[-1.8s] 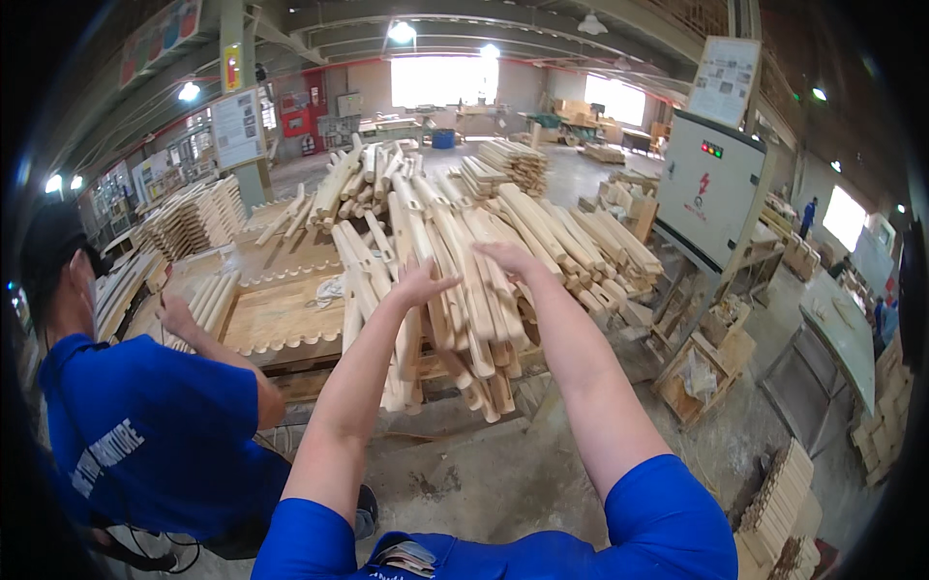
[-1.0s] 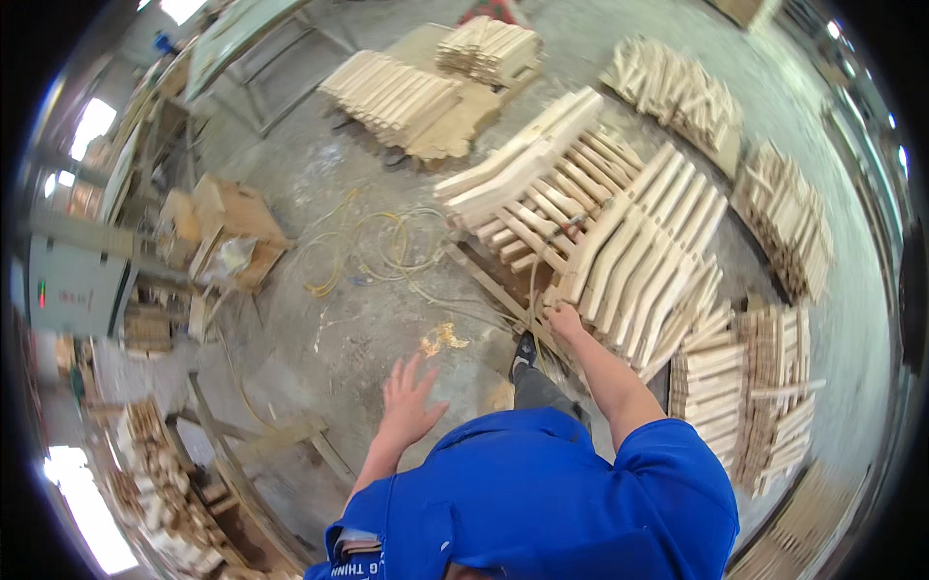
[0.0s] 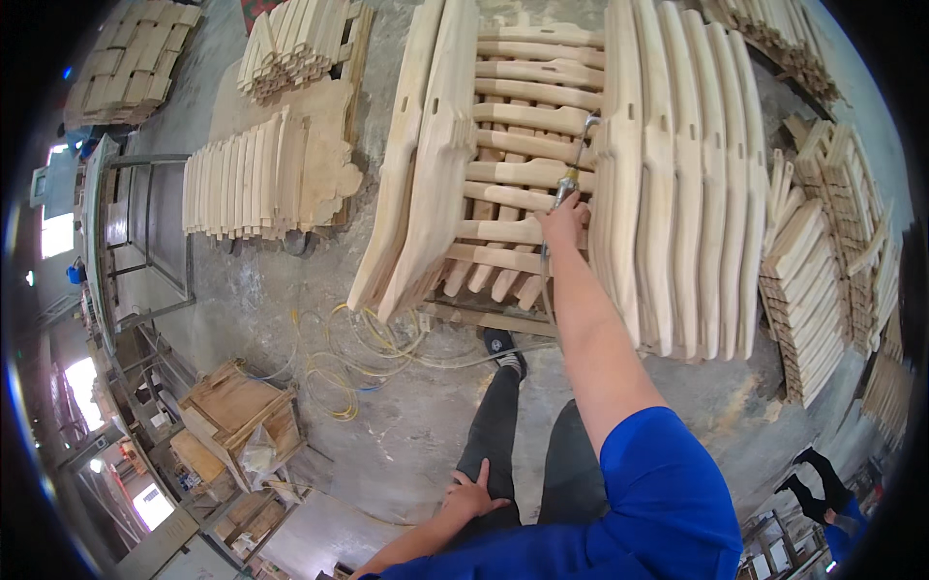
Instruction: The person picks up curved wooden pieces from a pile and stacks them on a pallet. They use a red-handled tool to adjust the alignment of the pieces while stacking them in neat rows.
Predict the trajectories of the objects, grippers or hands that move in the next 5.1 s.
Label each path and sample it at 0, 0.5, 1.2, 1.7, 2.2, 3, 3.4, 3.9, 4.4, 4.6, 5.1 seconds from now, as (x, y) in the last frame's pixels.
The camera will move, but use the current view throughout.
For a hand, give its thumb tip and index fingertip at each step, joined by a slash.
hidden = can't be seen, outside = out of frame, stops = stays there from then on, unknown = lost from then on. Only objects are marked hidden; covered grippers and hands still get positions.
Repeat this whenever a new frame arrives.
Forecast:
red-handled air tool: (568, 184) (506, 244) (549, 235) (527, 210) (533, 205) (544, 203) (547, 203) (548, 224) (549, 209) (547, 199) (533, 206)
left hand: (508, 500)/(482, 460) (494, 495)/(472, 460) (414, 278)/(369, 229) (415, 274)/(391, 220) stops
right hand: (544, 214)/(581, 191) (513, 251)/(510, 271) (550, 237)/(542, 262) (534, 209)/(531, 241) (532, 209)/(528, 236) (535, 206)/(535, 236) (537, 207)/(537, 238) (541, 224)/(539, 256) (536, 211)/(534, 240) (535, 206)/(533, 236) (527, 210)/(525, 236)

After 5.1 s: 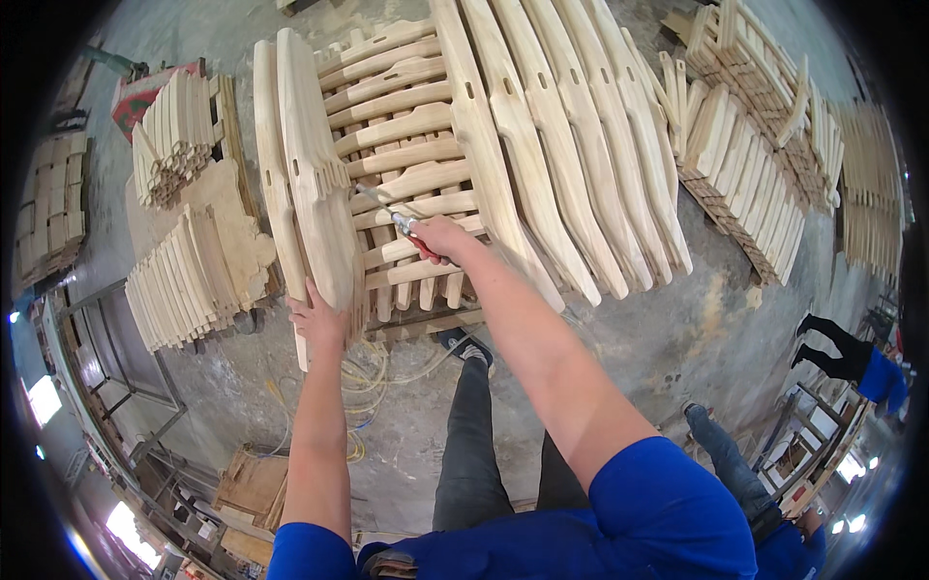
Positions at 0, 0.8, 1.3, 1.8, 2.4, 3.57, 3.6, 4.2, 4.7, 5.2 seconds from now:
red-handled air tool: (405, 225) (462, 150) (438, 174) stops
bundle of curved wooden pieces: (314, 174) (314, 174) (315, 188) (375, 224) outside outside outside hidden hidden hidden
left hand: (344, 312)/(306, 276) (347, 312)/(309, 277) (350, 313)/(314, 287) (476, 418)/(425, 376) outside outside outside (514, 551)/(476, 548) (358, 394)/(318, 364) (321, 291)/(280, 257)
right hand: (415, 219)/(424, 243) (436, 184)/(453, 176) (352, 211)/(342, 238) (466, 278)/(450, 285) (381, 563)/(374, 543) outside outside (506, 413)/(510, 391) (461, 285)/(480, 257) (430, 211)/(460, 180)

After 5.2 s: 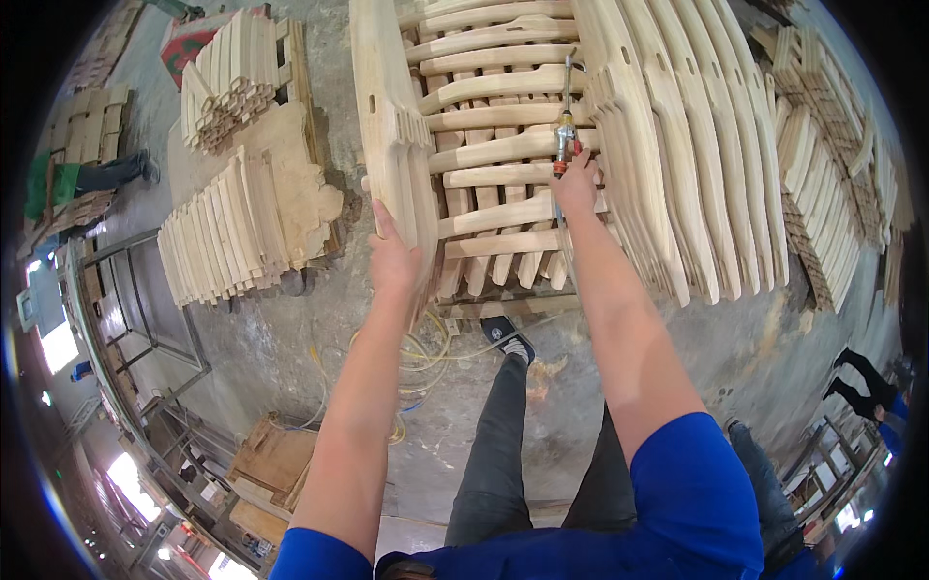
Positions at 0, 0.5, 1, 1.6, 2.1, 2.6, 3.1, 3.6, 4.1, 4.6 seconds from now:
red-handled air tool: (566, 136) (501, 228) (513, 208) (499, 195) (498, 203) (504, 205) (501, 197) (493, 209) (499, 201) (491, 205)
right hand: (549, 178)/(584, 151) (520, 248)/(518, 276) (528, 229)/(531, 262) (506, 207)/(511, 236) (517, 216)/(519, 247) (517, 216)/(526, 249) (516, 210)/(522, 240) (518, 220)/(528, 255) (524, 214)/(537, 249) (520, 218)/(529, 254)

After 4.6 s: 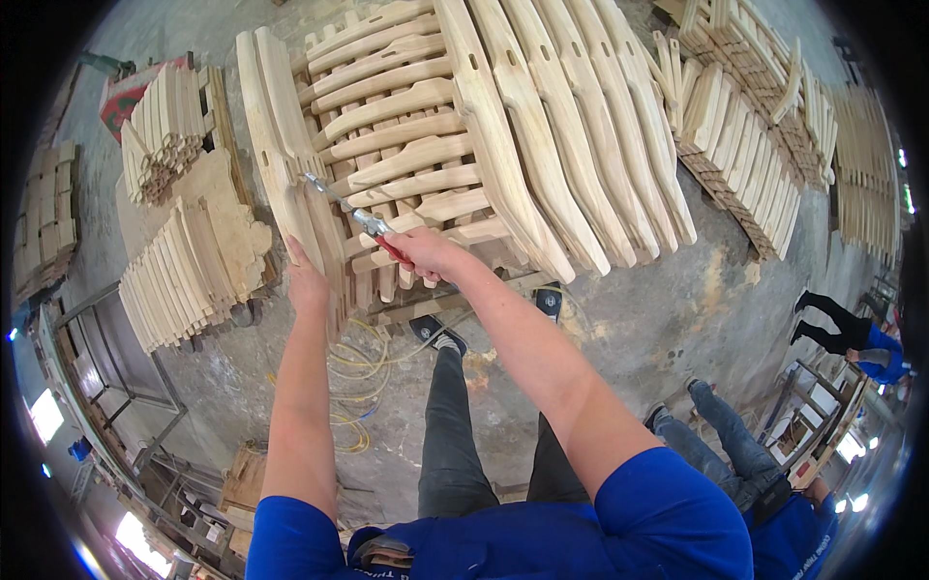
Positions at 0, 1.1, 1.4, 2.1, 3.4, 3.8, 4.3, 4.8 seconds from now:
red-handled air tool: (372, 225) (381, 220) (406, 220) (403, 215) (455, 170) stops
bundle of curved wooden pieces: (290, 165) (290, 167) (294, 163) (293, 169) (309, 151) (347, 245) outside outside
left hand: (318, 272)/(288, 235) (314, 273)/(289, 236) (320, 272)/(290, 234) (329, 273)/(300, 240) (344, 270)/(315, 231) (433, 413)/(391, 372) outside outside
right hand: (387, 234)/(401, 262) (396, 226)/(407, 253) (416, 226)/(427, 254) (414, 221)/(423, 247) (342, 183)/(329, 203) (435, 293)/(423, 292) (430, 538)/(424, 528) outside

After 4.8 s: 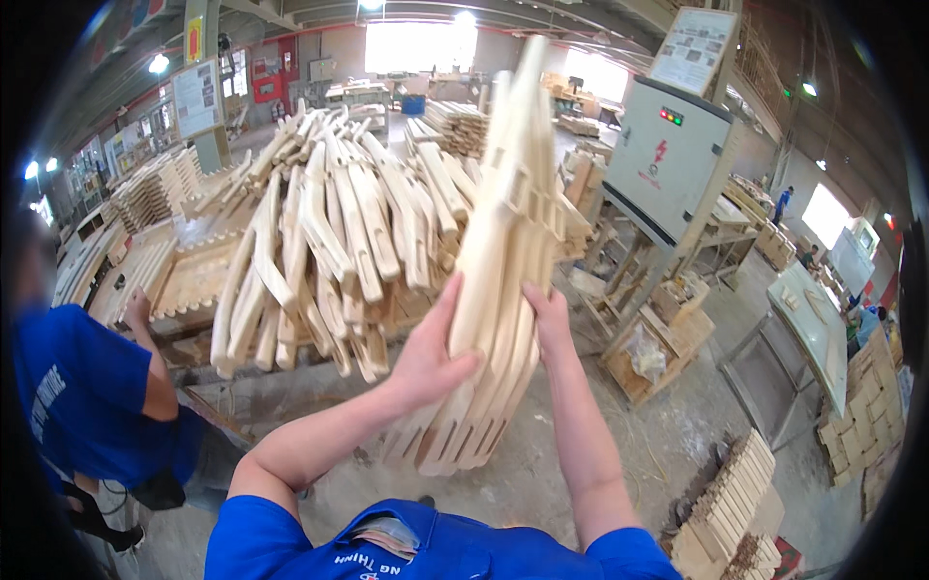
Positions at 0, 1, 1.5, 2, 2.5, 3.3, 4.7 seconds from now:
bundle of curved wooden pieces: (505, 254) (384, 200) (419, 212) hidden hidden hidden hidden
small bundle of curved wooden pieces: outside outside outside outside outside outside (682, 560)
left hand: (477, 354)/(458, 276) (350, 181)/(322, 175) (331, 171)/(343, 146) (582, 468)/(603, 452) outside outside (636, 563)/(655, 547)
right hand: (529, 287)/(525, 280) (411, 208)/(417, 198) (413, 268)/(421, 258) outside outside outside outside

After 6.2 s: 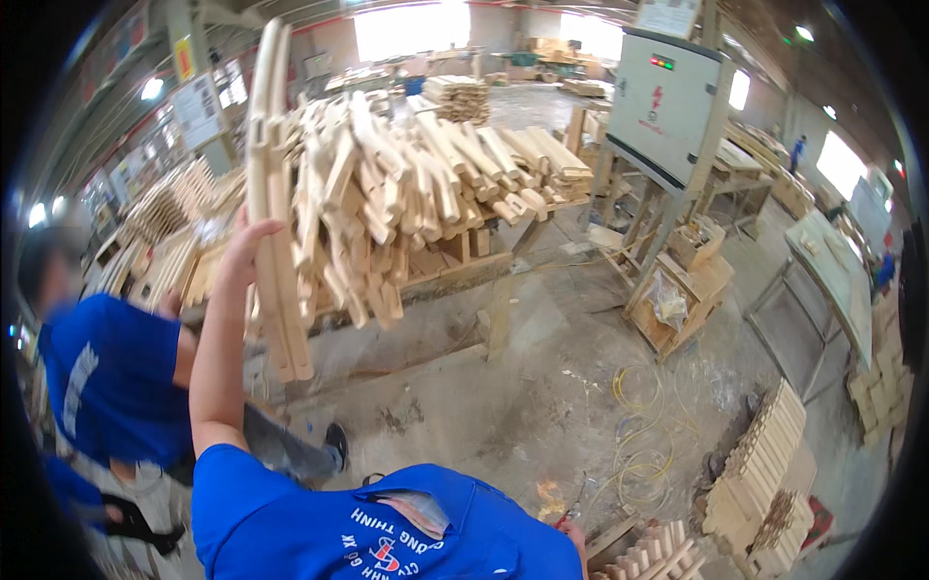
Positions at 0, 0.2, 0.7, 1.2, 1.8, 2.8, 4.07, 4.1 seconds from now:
red-handled air tool: (566, 519) (550, 511) (588, 534) (675, 528) (681, 548) (756, 569) hidden hidden
small bundle of curved wooden pieces: (270, 196) (241, 176) hidden hidden hidden hidden hidden hidden
left hand: (278, 224)/(269, 202) (253, 182)/(257, 181) (339, 191)/(330, 178) (571, 237)/(577, 210) (747, 307)/(753, 299) (783, 469)/(779, 471) unknown
right hand: (559, 521)/(552, 524) (545, 518)/(538, 519) (568, 535)/(566, 535) (642, 528)/(640, 529) (658, 547)/(658, 547) (730, 565)/(730, 565) unknown

